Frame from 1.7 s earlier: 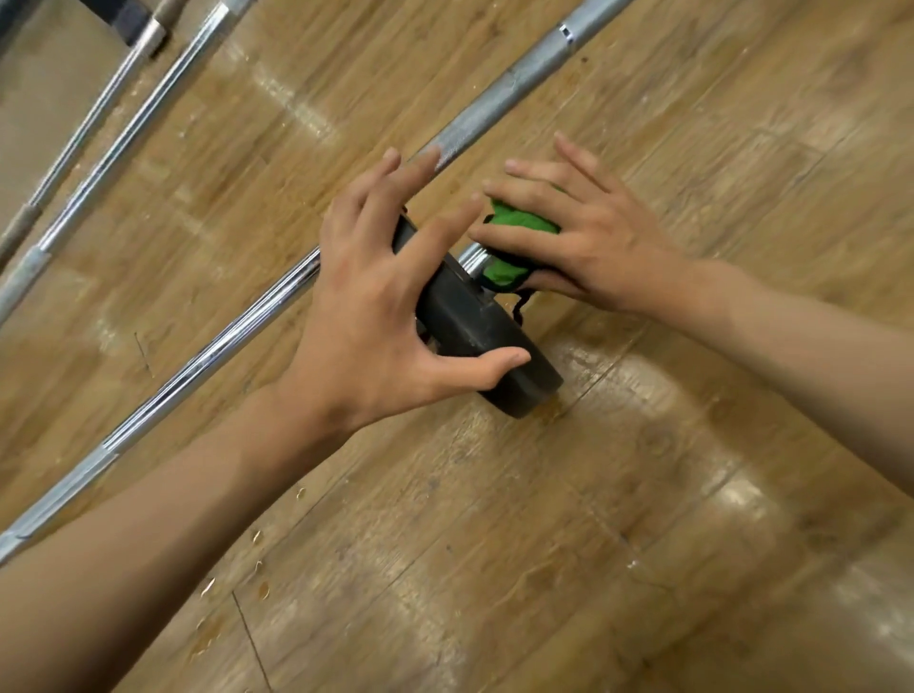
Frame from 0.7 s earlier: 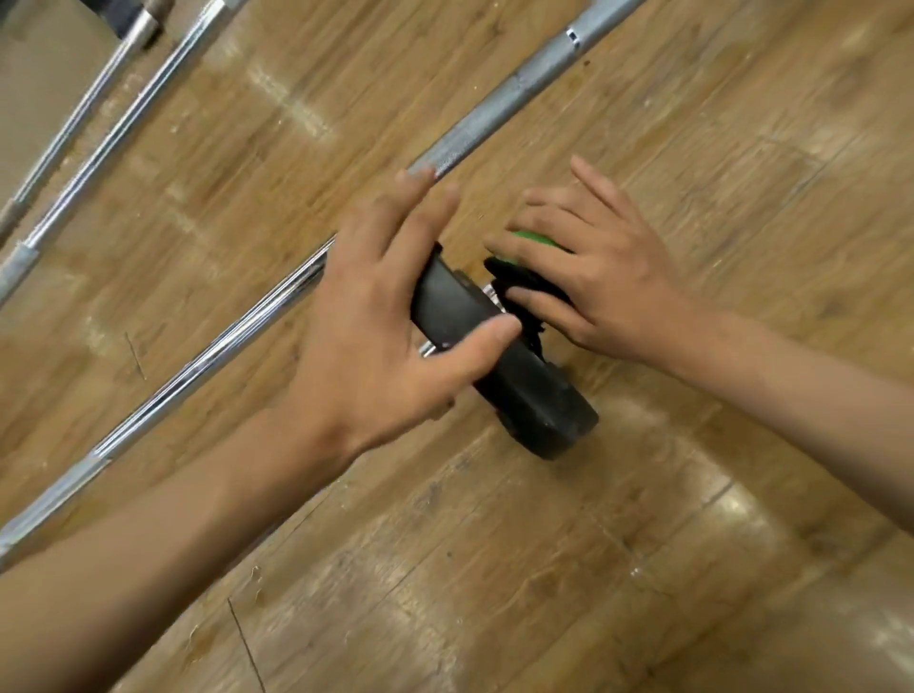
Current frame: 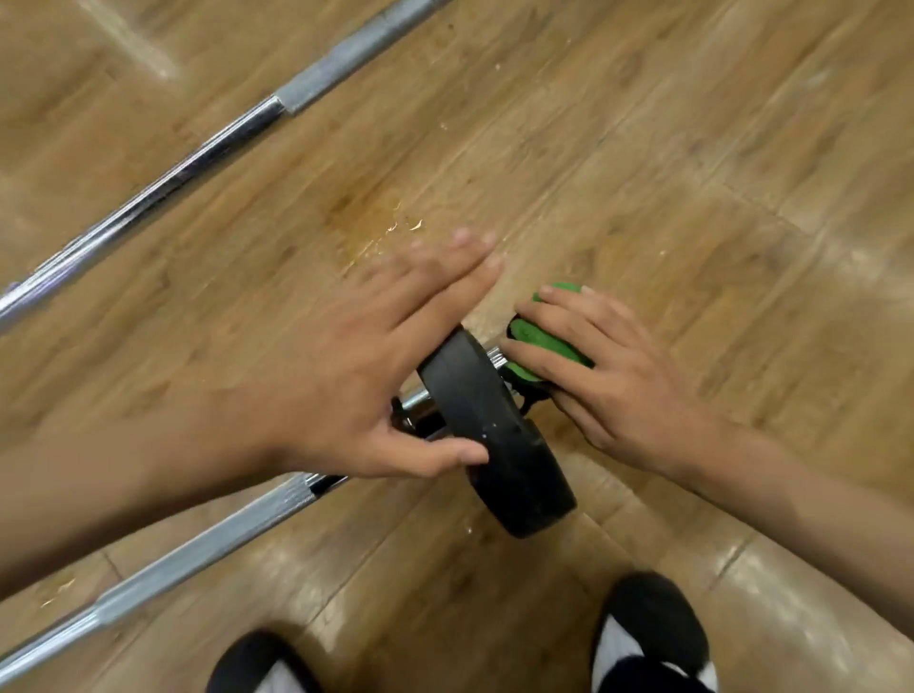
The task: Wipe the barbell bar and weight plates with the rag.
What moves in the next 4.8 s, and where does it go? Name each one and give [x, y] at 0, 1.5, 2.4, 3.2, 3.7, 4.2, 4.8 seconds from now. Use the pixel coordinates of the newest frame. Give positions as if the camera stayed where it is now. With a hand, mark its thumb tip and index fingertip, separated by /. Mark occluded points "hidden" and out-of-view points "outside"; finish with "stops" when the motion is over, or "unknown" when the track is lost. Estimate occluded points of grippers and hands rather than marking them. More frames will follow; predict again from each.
green rag with black trim: [544, 346] [660, 525] [615, 425] [514, 273] [423, 169] [408, 156] [411, 177]
short chrome barbell with black plates: [457, 400] [581, 629] [544, 564] [443, 315] [366, 177] [331, 184] [369, 188]
left hand: [493, 420]/[480, 253] outside/[629, 485] [580, 589]/[597, 422] [498, 345]/[481, 226] [420, 175]/[393, 123] [370, 118]/[360, 86] [421, 167]/[400, 125]
right hand: [543, 369]/[512, 333] [617, 545]/[607, 509] [591, 447]/[578, 396] [507, 283]/[496, 219] [416, 195]/[392, 132] [403, 171]/[374, 122] [401, 185]/[387, 153]

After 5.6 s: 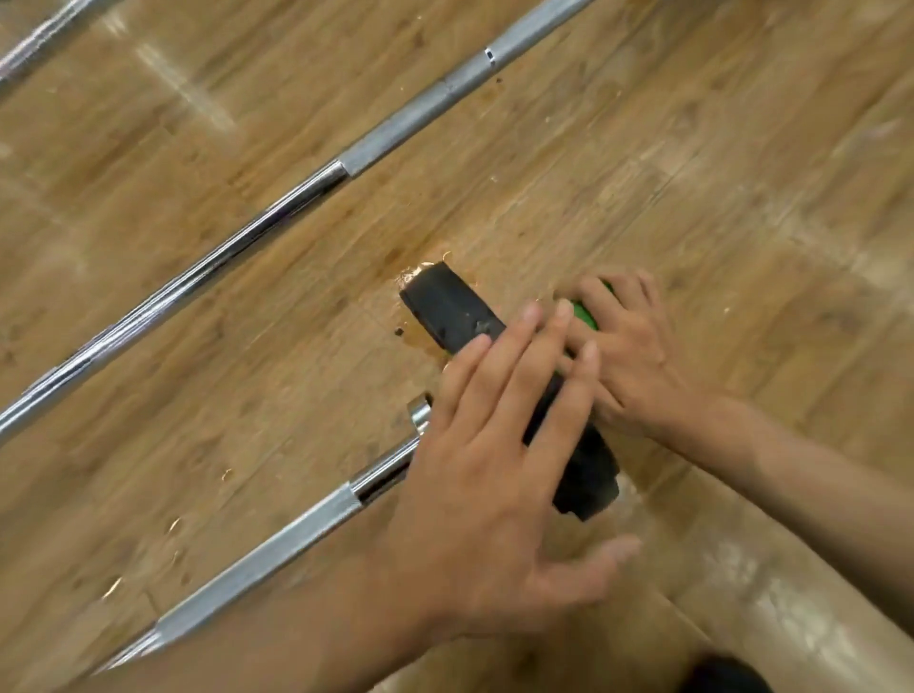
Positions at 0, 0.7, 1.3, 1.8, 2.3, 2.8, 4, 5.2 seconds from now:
green rag with black trim: [584, 312] hidden hidden hidden hidden hidden outside outside
long chrome barbell with black plates: [257, 231] [257, 231] [257, 231] [257, 231] [257, 231] [257, 231] outside outside

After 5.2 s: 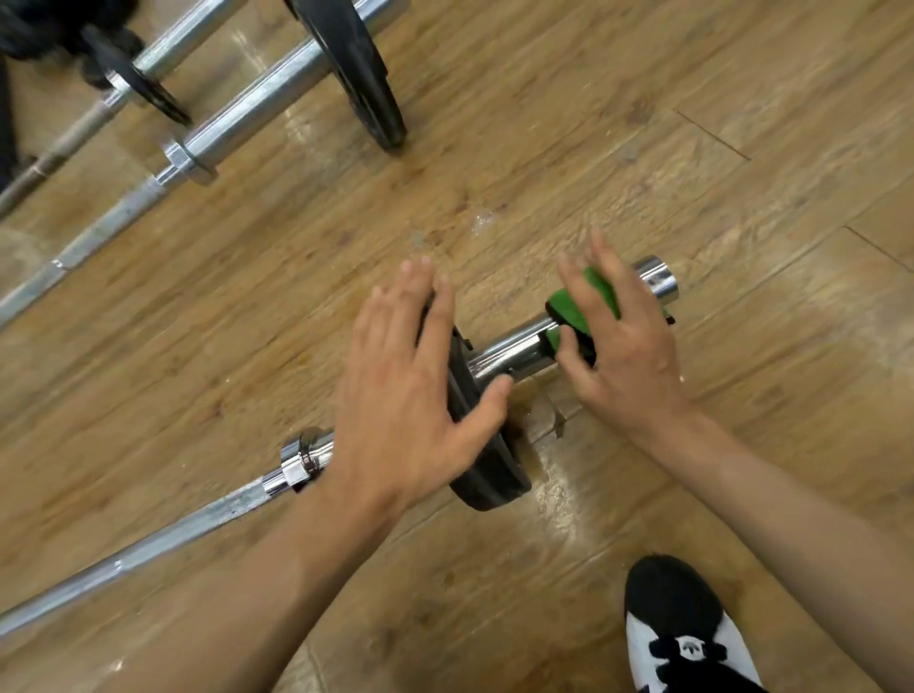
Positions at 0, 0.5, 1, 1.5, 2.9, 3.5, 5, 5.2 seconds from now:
green rag with black trim: [583, 306] [599, 268] [552, 260] [494, 291] [564, 344] [671, 352] [574, 375] [621, 332]
long chrome barbell with black plates: [321, 451] [318, 427] [301, 398] [315, 404] [323, 468] [362, 513] [352, 474] [348, 459]
left hand: [497, 363]/[437, 275] [475, 324]/[422, 255] [448, 260]/[412, 211] [456, 268]/[413, 219] [489, 372]/[446, 278] [563, 513]/[491, 378] [561, 471]/[507, 350] [549, 464]/[483, 346]
right hand: [564, 314]/[559, 255] [596, 274]/[590, 233] [503, 266]/[501, 236] [480, 290]/[480, 256] [551, 353]/[538, 309] [646, 335]/[646, 332] [534, 398]/[525, 347] [592, 346]/[587, 295]

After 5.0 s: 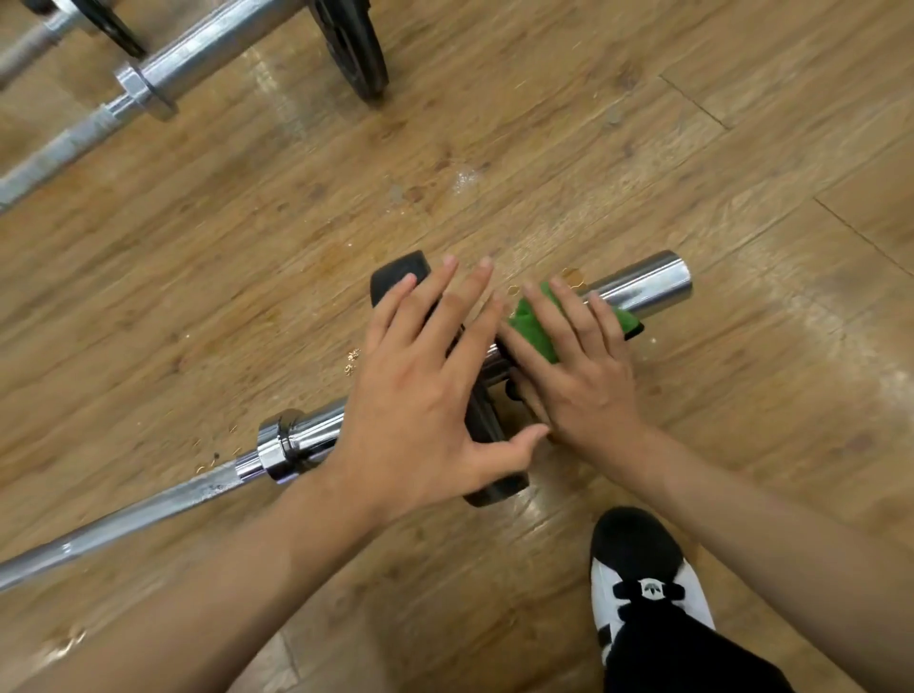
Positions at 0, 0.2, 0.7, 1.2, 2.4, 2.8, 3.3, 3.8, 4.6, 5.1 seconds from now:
green rag with black trim: [554, 326] [601, 284] [570, 232] [550, 201] [494, 134] [524, 119] [533, 154] [574, 232] [683, 344] [703, 379]
long chrome barbell with black plates: [321, 429] [318, 411] [305, 357] [270, 323] [264, 250] [267, 246] [296, 279] [279, 376] [498, 434] [532, 493]
left hand: [539, 412]/[489, 290] [527, 406]/[464, 286] [494, 290]/[422, 210] [445, 227]/[409, 167] [416, 142]/[349, 91] [411, 140]/[353, 96] [454, 215]/[388, 160] [454, 306]/[422, 224] [539, 432]/[528, 359] [586, 567]/[584, 459]
right hand: [513, 349]/[506, 296] [572, 298]/[570, 244] [550, 241]/[546, 193] [540, 204]/[544, 157] [455, 144]/[459, 118] [513, 129]/[509, 94] [511, 153]/[510, 142] [547, 231]/[554, 216] [596, 342]/[595, 334] [682, 389]/[672, 373]

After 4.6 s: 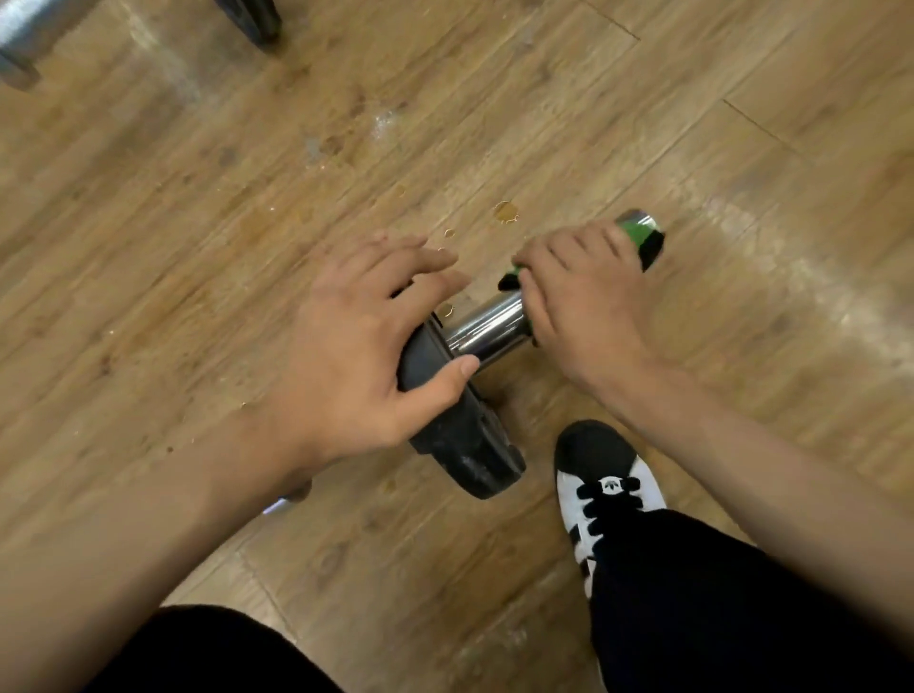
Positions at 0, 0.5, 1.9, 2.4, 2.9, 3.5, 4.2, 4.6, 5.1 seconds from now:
green rag with black trim: [607, 250] [629, 281] [588, 256] [581, 224] [571, 183] [448, 137] [351, 67] [343, 63] [377, 80]
long chrome barbell with black plates: [443, 364] [483, 414] [433, 375] [424, 346] [271, 378] [220, 287] [168, 189] [167, 176] [190, 211]
left hand: [474, 348]/[459, 284] [535, 466]/[523, 369] [462, 359]/[452, 266] [457, 339]/[435, 251] [445, 319]/[405, 225] [348, 151]/[308, 100] [297, 45]/outside [287, 27]/outside [355, 118]/[239, 37]
right hand: [526, 260]/[526, 256] [611, 294]/[602, 282] [594, 254]/[575, 221] [571, 231]/[558, 199] [564, 187]/[559, 161] [421, 147]/[413, 106] [333, 109]/[311, 70] [311, 98]/[294, 60] [320, 114]/[320, 101]

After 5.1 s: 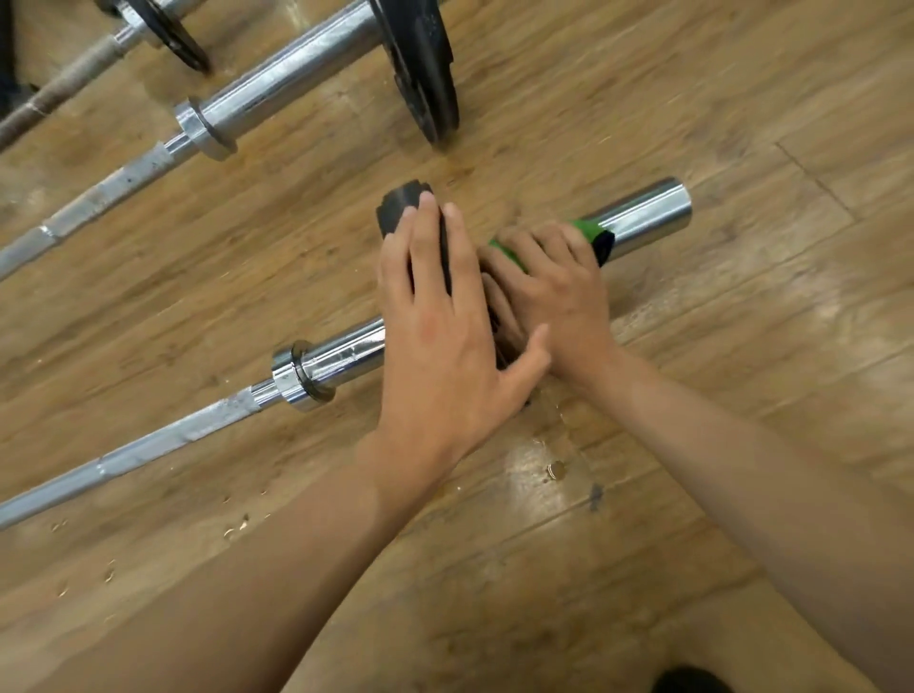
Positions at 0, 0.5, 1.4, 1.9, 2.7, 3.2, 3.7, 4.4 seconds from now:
green rag with black trim: [557, 243] [637, 388] [787, 670] [772, 656] [803, 481] [706, 375] [653, 322] [658, 316]
long chrome barbell with black plates: [343, 356] [447, 471] outside outside [371, 616] [364, 514] [367, 446] [374, 442]
left hand: [538, 314]/[443, 214] [558, 398]/[533, 339] outside outside/[638, 632] [618, 597]/[588, 468] [570, 446]/[502, 328] [584, 388]/[475, 274] [587, 396]/[493, 286]
right hand: [489, 267]/[490, 246] [613, 404]/[615, 360] [641, 662]/[632, 613] [627, 647]/[623, 594] [732, 483]/[723, 435] [641, 386]/[639, 347] [594, 329]/[603, 287] [586, 326]/[612, 305]

